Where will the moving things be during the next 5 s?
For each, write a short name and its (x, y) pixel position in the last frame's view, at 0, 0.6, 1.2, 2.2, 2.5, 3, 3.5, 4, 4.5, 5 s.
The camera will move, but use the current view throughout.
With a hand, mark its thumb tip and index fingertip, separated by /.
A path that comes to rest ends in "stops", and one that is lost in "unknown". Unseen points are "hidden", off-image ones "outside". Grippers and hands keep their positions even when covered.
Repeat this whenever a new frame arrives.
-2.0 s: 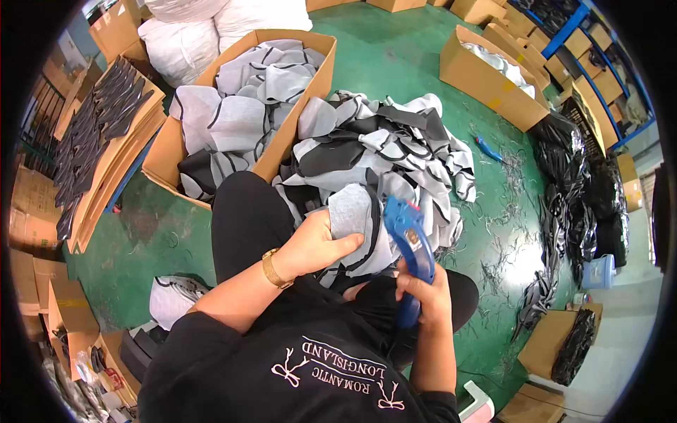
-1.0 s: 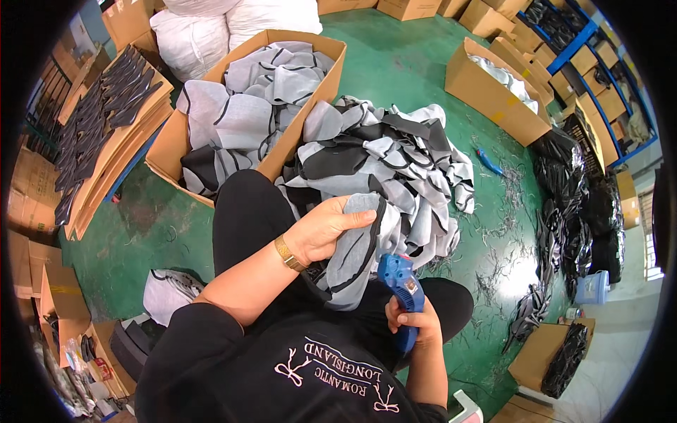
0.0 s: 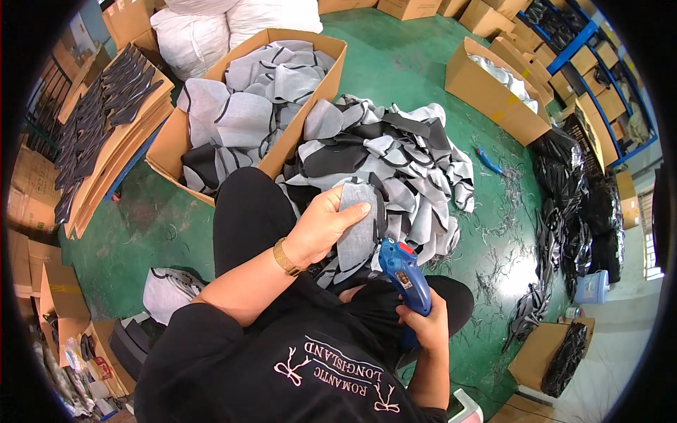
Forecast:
blue electric scissors: (408, 283) (426, 260) (415, 283) (415, 287) (419, 263) (404, 234) (412, 237) (412, 279) (411, 279) (419, 283)
grey fabric piece with black trim: (358, 227) (362, 232) (366, 228) (362, 242) (368, 246) (372, 259) (374, 231) (359, 206) (363, 212) (366, 218)
left hand: (367, 204)/(375, 197) (369, 220)/(379, 212) (377, 221)/(385, 215) (363, 248)/(377, 231) (361, 255)/(375, 235) (373, 222)/(383, 228) (376, 210)/(388, 211) (373, 206)/(375, 198) (379, 219)/(383, 207) (370, 230)/(382, 218)
right hand: (399, 309)/(404, 295) (409, 292)/(414, 276) (405, 311)/(408, 295) (407, 314)/(407, 296) (405, 296)/(405, 280) (392, 267)/(401, 246) (400, 272)/(407, 253) (401, 305)/(404, 290) (400, 308)/(400, 293) (409, 311)/(410, 296)

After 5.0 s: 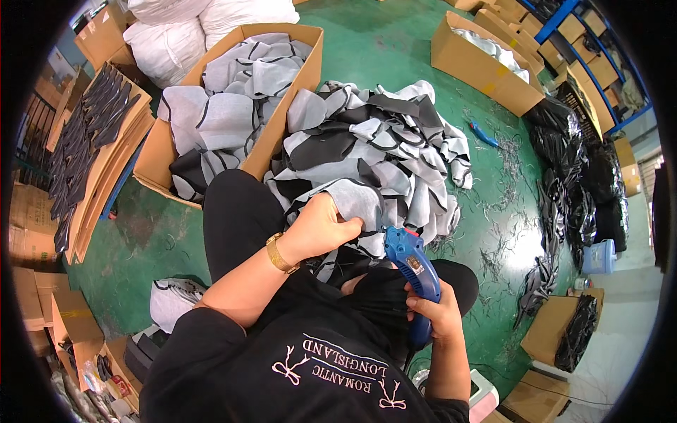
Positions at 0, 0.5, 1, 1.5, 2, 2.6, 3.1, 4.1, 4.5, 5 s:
blue electric scissors: (417, 272) (423, 223) (428, 235) (414, 289) (433, 256) (413, 227) (413, 277) (415, 274) (458, 233) (459, 224)
grey fabric piece with black trim: (353, 209) (371, 230) (371, 228) (370, 213) (379, 216) (364, 229) (357, 207) (351, 257) (325, 183) (222, 133)
left hand: (359, 222)/(370, 207) (368, 253)/(385, 234) (378, 228)/(385, 217) (379, 225)/(385, 215) (385, 243)/(393, 229) (369, 222)/(376, 218) (363, 214)/(368, 206) (358, 247)/(367, 233) (281, 176)/(281, 159) (345, 181)/(357, 166)
right hand: (409, 302)/(409, 286) (403, 256)/(411, 242) (417, 268)/(414, 256) (411, 320)/(403, 307) (424, 287)/(417, 275) (401, 259)/(407, 244) (406, 306)/(407, 290) (408, 304)/(406, 287) (449, 257)/(441, 244) (452, 247)/(445, 236)

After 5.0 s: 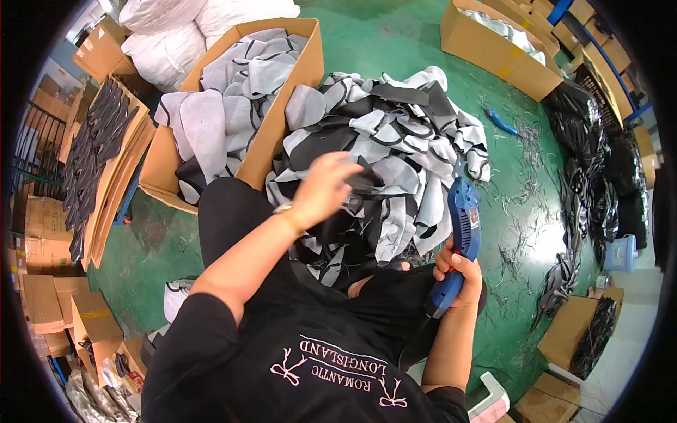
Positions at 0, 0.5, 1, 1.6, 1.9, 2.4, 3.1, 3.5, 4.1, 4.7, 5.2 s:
blue electric scissors: (465, 231) (461, 225) (403, 228) (411, 224) (417, 217) (401, 229) (416, 272) (402, 289) (407, 287) (410, 285) (399, 226)
grey fabric piece with black trim: hidden (370, 176) (358, 252) (344, 262) (356, 266) (362, 224) (331, 205) (329, 210) (332, 211) (340, 221) (358, 244)
left hand: (342, 183)/(354, 166) (361, 161)/(351, 162) (364, 208)/(366, 215) (335, 208)/(360, 222) (347, 228)/(375, 237) (341, 208)/(375, 206) (344, 210)/(353, 206) (349, 214)/(354, 209) (356, 229)/(360, 219) (350, 247)/(355, 238) (367, 250)/(377, 232)
right hand: (456, 257)/(450, 242) (452, 249)/(446, 236) (383, 263)/(393, 238) (397, 271)/(409, 237) (404, 256)/(412, 231) (372, 266)/(394, 243) (401, 308)/(409, 288) (390, 320)/(398, 302) (393, 319)/(400, 302) (397, 318)/(402, 298) (379, 266)/(399, 248)

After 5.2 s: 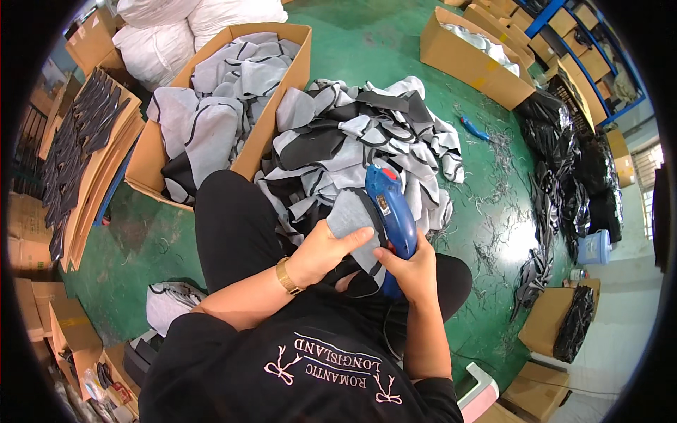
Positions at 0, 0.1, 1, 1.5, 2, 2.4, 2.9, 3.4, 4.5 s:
blue electric scissors: (394, 214) (396, 222) (408, 271) (410, 268) (400, 204) (424, 234) (408, 279) stops
grey fabric piece with black trim: (358, 231) (351, 224) (344, 213) (349, 223) (364, 239) (357, 233) (351, 237) (357, 239) (353, 224)
left hand: (369, 234)/(375, 219) (364, 223)/(368, 206) (358, 214)/(357, 211) (356, 235)/(359, 223) (370, 254)/(377, 230) (365, 213)/(373, 198) (369, 215)/(377, 200) (376, 229)/(384, 208) (362, 211)/(368, 200)
right hand: (378, 250)/(393, 235) (385, 255)/(394, 240) (402, 302)/(404, 286) (401, 299)/(403, 282) (383, 244)/(397, 226) (412, 269)/(408, 256) (404, 311)/(398, 297) (406, 306)/(396, 296) (400, 305)/(404, 288)

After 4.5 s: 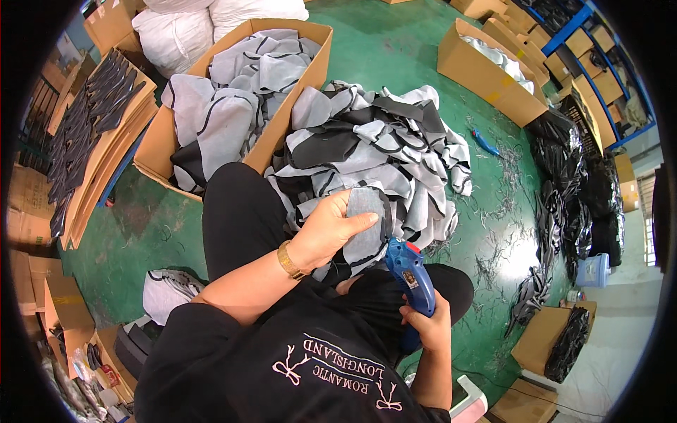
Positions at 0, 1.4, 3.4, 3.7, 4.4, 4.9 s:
grey fabric piece with black trim: (365, 227) (361, 230) (354, 202) (354, 204) (355, 210) (357, 217)
left hand: (375, 216)/(381, 205) (360, 243)/(372, 228) (368, 204)/(372, 194) (371, 211)/(375, 196) (373, 223)/(378, 206) (363, 229)/(375, 225)

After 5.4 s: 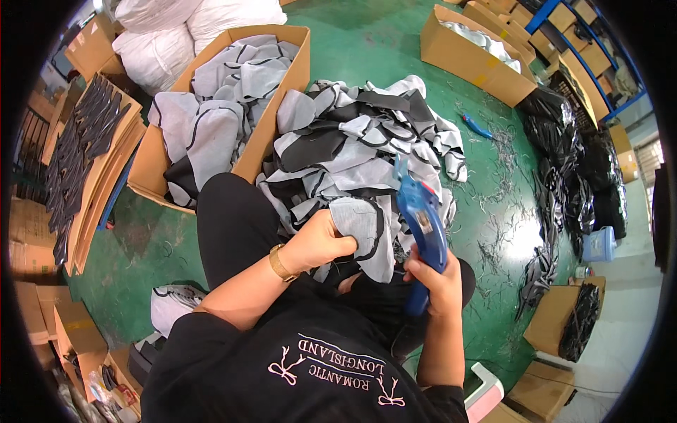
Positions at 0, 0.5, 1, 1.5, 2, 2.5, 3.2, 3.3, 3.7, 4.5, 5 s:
blue electric scissors: (425, 227) (409, 220) (406, 288) (408, 280) (426, 212) (421, 238) (402, 270) (403, 269) (403, 272) (427, 238) (449, 228)
grey fabric piece with black trim: (363, 231) (364, 220) (363, 218) (366, 215) (379, 227) (361, 232) (350, 222) (350, 223) (347, 237) (352, 234) (206, 120)
left hand: (356, 240)/(375, 226) (374, 226)/(381, 219) (367, 218)/(379, 206) (374, 229)/(381, 214) (382, 261)/(392, 243) (361, 210)/(370, 211) (357, 215)/(358, 212) (356, 218)/(355, 218) (352, 237)/(355, 231) (333, 232)/(346, 213) (292, 160)/(292, 151)
right hand: (409, 263)/(413, 249) (397, 258)/(399, 242) (405, 319)/(396, 307) (406, 312)/(396, 302) (406, 249)/(414, 234) (410, 271)/(413, 256) (396, 300)/(398, 284) (397, 301)/(399, 285) (398, 303)/(398, 287) (422, 267)/(414, 254) (444, 251)/(435, 240)

